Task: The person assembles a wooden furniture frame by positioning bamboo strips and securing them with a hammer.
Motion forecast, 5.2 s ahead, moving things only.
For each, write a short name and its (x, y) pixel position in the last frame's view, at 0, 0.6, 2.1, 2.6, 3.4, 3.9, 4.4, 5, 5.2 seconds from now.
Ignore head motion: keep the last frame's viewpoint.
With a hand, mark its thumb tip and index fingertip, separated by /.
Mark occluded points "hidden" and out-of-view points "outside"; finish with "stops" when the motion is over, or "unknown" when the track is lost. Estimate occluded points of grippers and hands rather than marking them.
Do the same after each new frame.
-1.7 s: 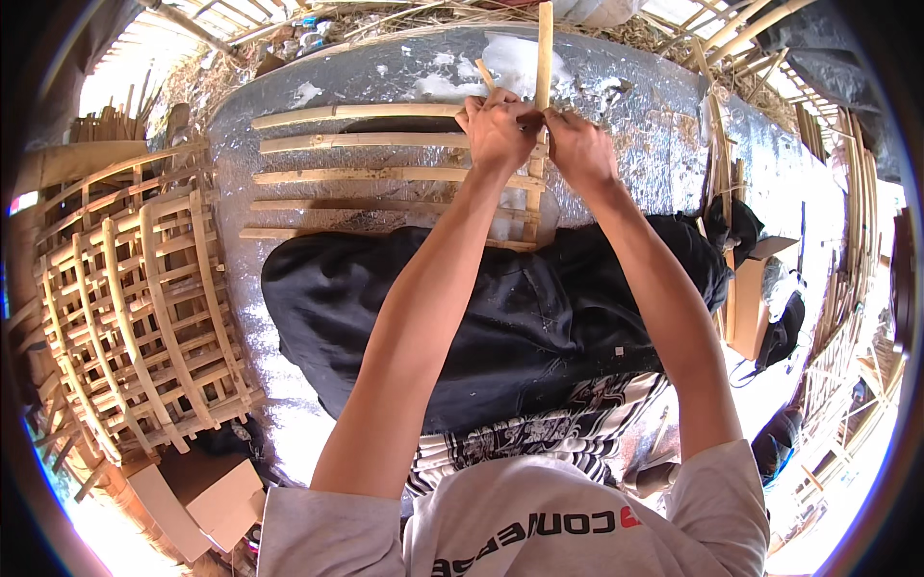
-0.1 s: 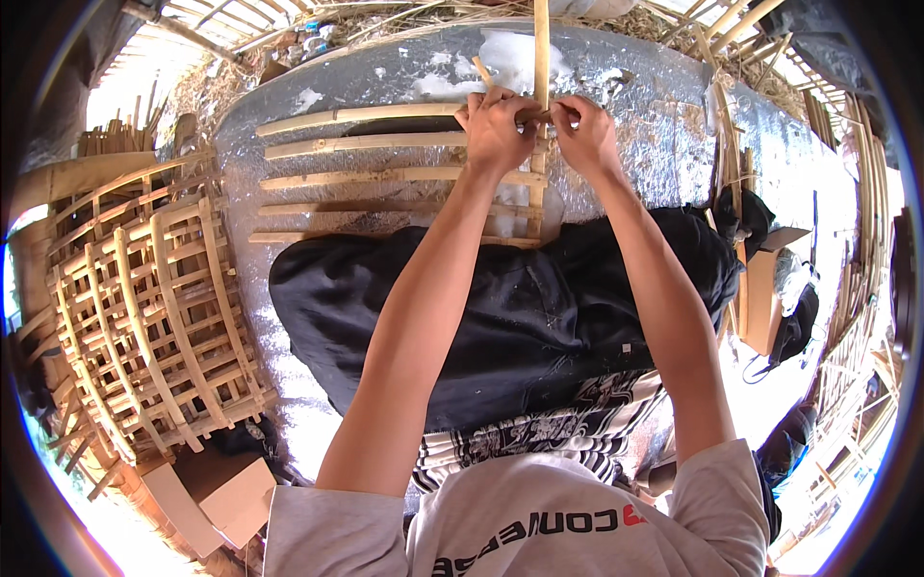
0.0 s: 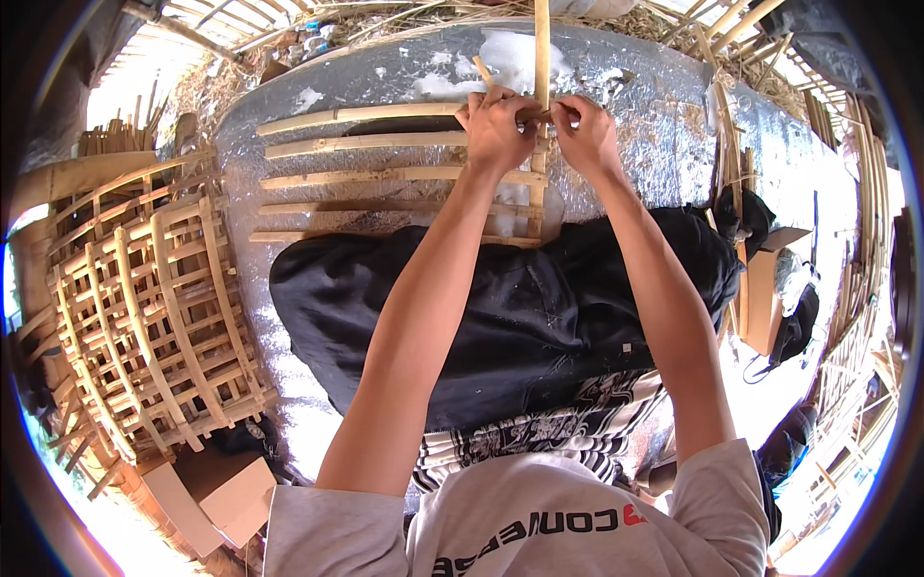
wooden-handled hammer: hidden hidden (760, 252) (577, 156) (593, 153) (586, 159) (592, 157) (588, 158) (593, 171)
left hand: (530, 124)/(535, 109) (528, 121)/(536, 108) (538, 113)/(534, 112) (538, 110)/(532, 108) (538, 114)/(536, 111) (541, 110)/(539, 107) (537, 110)/(538, 107) (536, 106)/(538, 105) (527, 107)/(532, 109)
right hand: (556, 108)/(559, 108) (551, 108)/(554, 109) (755, 265)/(761, 268) (570, 170)/(585, 179) (581, 169)/(594, 178) (578, 171)/(590, 175) (574, 170)/(586, 177) (576, 169)/(589, 177) (586, 175)/(596, 186)

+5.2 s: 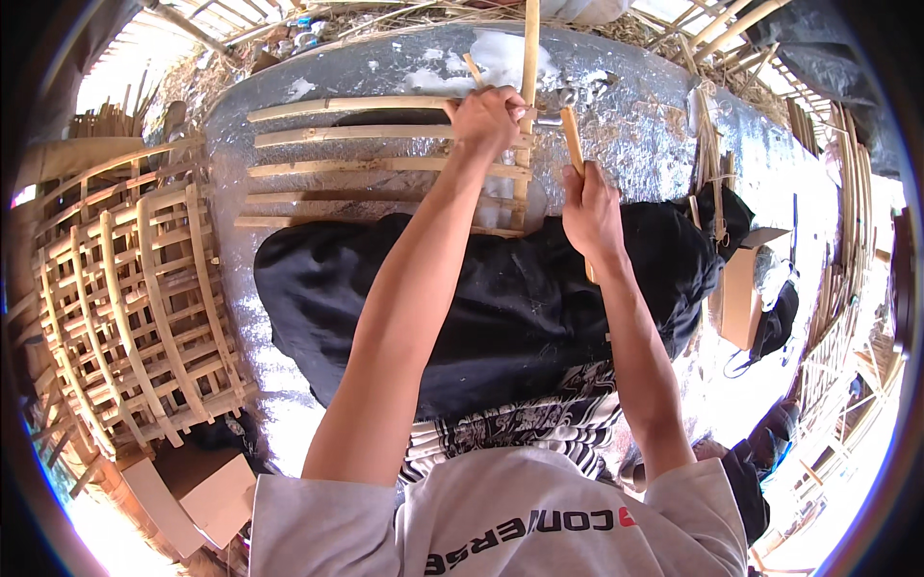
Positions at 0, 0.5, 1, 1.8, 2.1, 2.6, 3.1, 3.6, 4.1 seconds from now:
wooden-handled hammer: (577, 166) (591, 187) (576, 177) (592, 207) (613, 227) (583, 174) (583, 173) (581, 150) (587, 132)
right hand: (570, 169)/(580, 180) (581, 185)/(589, 201) (567, 175)/(575, 192) (591, 188)/(576, 205) (616, 204)/(598, 217) (575, 164)/(582, 182) (575, 161)/(583, 178) (569, 150)/(580, 164) (568, 142)/(581, 156)

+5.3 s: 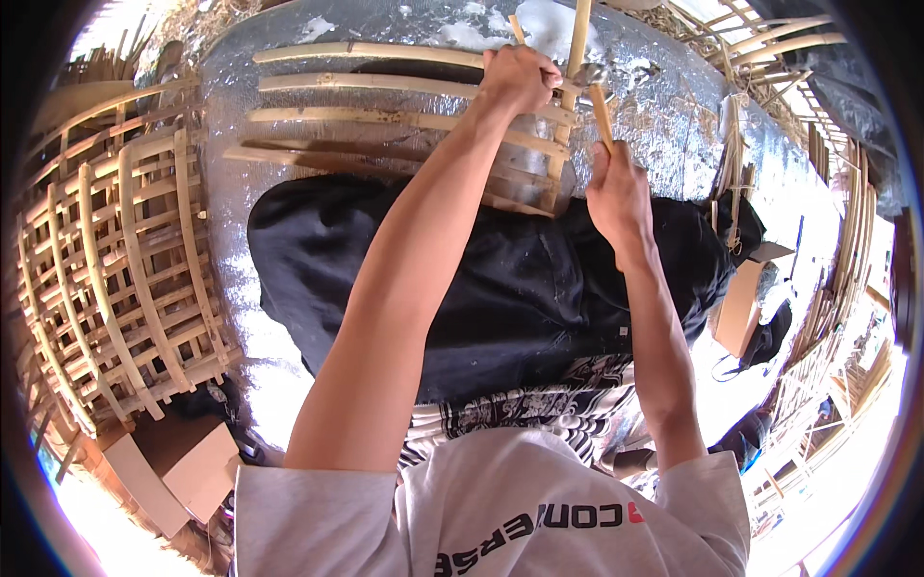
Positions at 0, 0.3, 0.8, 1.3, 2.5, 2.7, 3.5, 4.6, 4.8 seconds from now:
wooden-handled hammer: (609, 149) (608, 152) (639, 132) (614, 148) (629, 149) (635, 151) (621, 134) (647, 112) (628, 135)
left hand: (549, 79)/(557, 81) (551, 79)/(556, 80) (552, 79)/(551, 77) (559, 81)/(559, 75) (570, 132)/(548, 70) (566, 132)/(551, 92) (570, 136)/(552, 81) (571, 131)/(530, 58) (577, 135)/(536, 62)
right hand: (607, 147)/(614, 157) (606, 143)/(616, 154) (622, 136)/(632, 147) (614, 145)/(623, 154) (619, 151)/(628, 159) (625, 151)/(632, 162) (609, 137)/(623, 143) (630, 122)/(640, 132) (622, 137)/(634, 141)

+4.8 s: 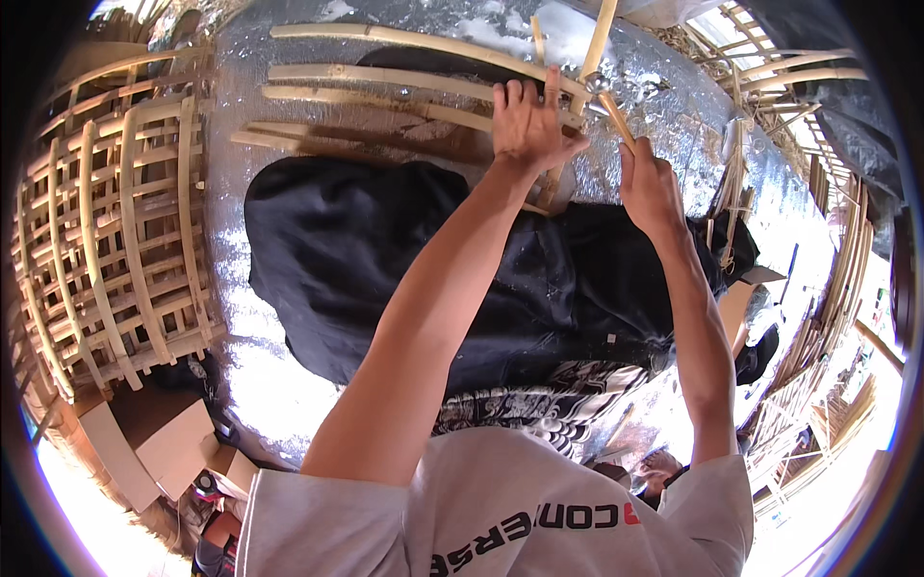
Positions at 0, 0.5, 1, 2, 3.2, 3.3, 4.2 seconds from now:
wooden-handled hammer: (632, 149) (656, 146) (642, 153) (660, 122) (641, 136) (648, 146) (665, 244)
right hand: (626, 150)/(637, 155) (645, 152)/(652, 160) (630, 153)/(640, 160) (633, 131)/(641, 136) (629, 144)/(635, 145) (634, 142)/(639, 143) (662, 216)/(653, 233)

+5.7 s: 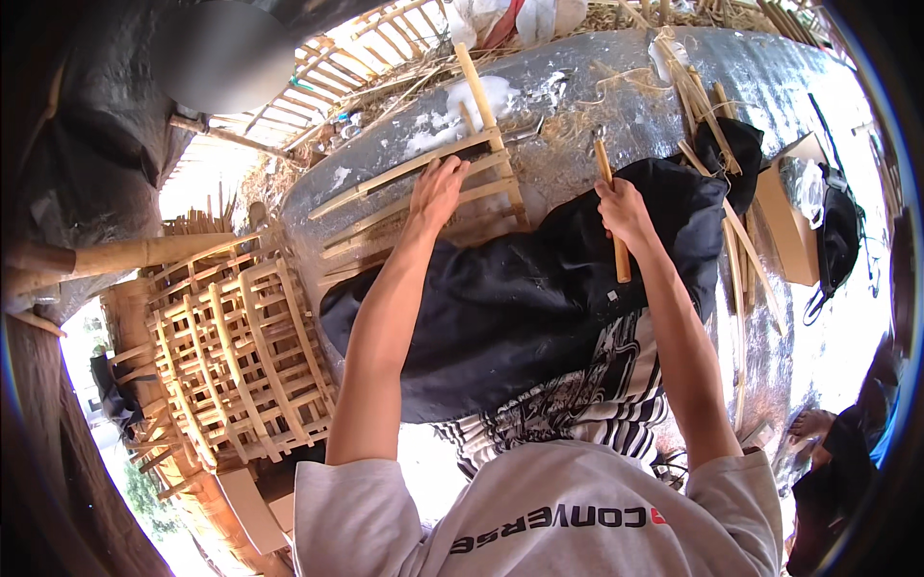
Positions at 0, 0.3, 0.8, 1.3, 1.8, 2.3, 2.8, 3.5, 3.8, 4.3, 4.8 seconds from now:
wooden-handled hammer: (614, 202) (612, 204) (615, 207) (612, 207) (604, 203) (604, 211) (603, 211) (602, 213) (584, 207) stops
left hand: (454, 182)/(466, 164) (452, 179)/(463, 161) (473, 171)/(469, 152) (499, 177)/(485, 161) (463, 153)/(452, 135) (486, 152)/(481, 137) (489, 151)/(475, 119) (486, 149)/(470, 126) (491, 149)/(473, 126) (482, 146)/(467, 125) (483, 160)/(470, 138)
right hand: (599, 179)/(603, 202) (594, 182)/(605, 202) (599, 181)/(607, 203) (597, 184)/(605, 204) (590, 189)/(602, 197) (590, 198)/(600, 205) (591, 204)/(596, 207) (590, 198)/(604, 192) (523, 201)/(534, 200) (514, 202)/(522, 209) (522, 209)/(530, 211)

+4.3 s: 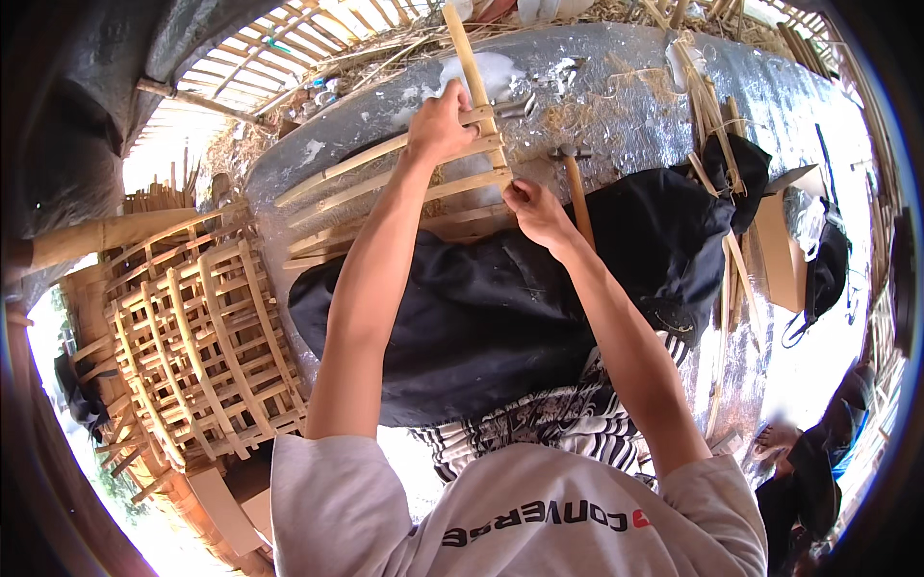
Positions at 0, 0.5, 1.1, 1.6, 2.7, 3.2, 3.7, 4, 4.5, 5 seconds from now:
wooden-handled hammer: (579, 205) (579, 205) (586, 218) (579, 225) stops
long bamboo strip: hidden hidden hidden hidden hidden hidden hidden (711, 148) (743, 158) hidden
left hand: (475, 127)/(462, 102) (476, 142)/(464, 117) (463, 156)/(455, 145) (455, 205)/(437, 157) (462, 203)/(431, 157) unknown
right hand: (507, 192)/(513, 200) (513, 200)/(520, 202) (568, 216)/(583, 191) (753, 186)/(763, 180) (798, 216)/(799, 226) (827, 225)/(822, 223) (731, 121)/(723, 121) (696, 133)/(698, 138) (736, 116)/(737, 128) unknown

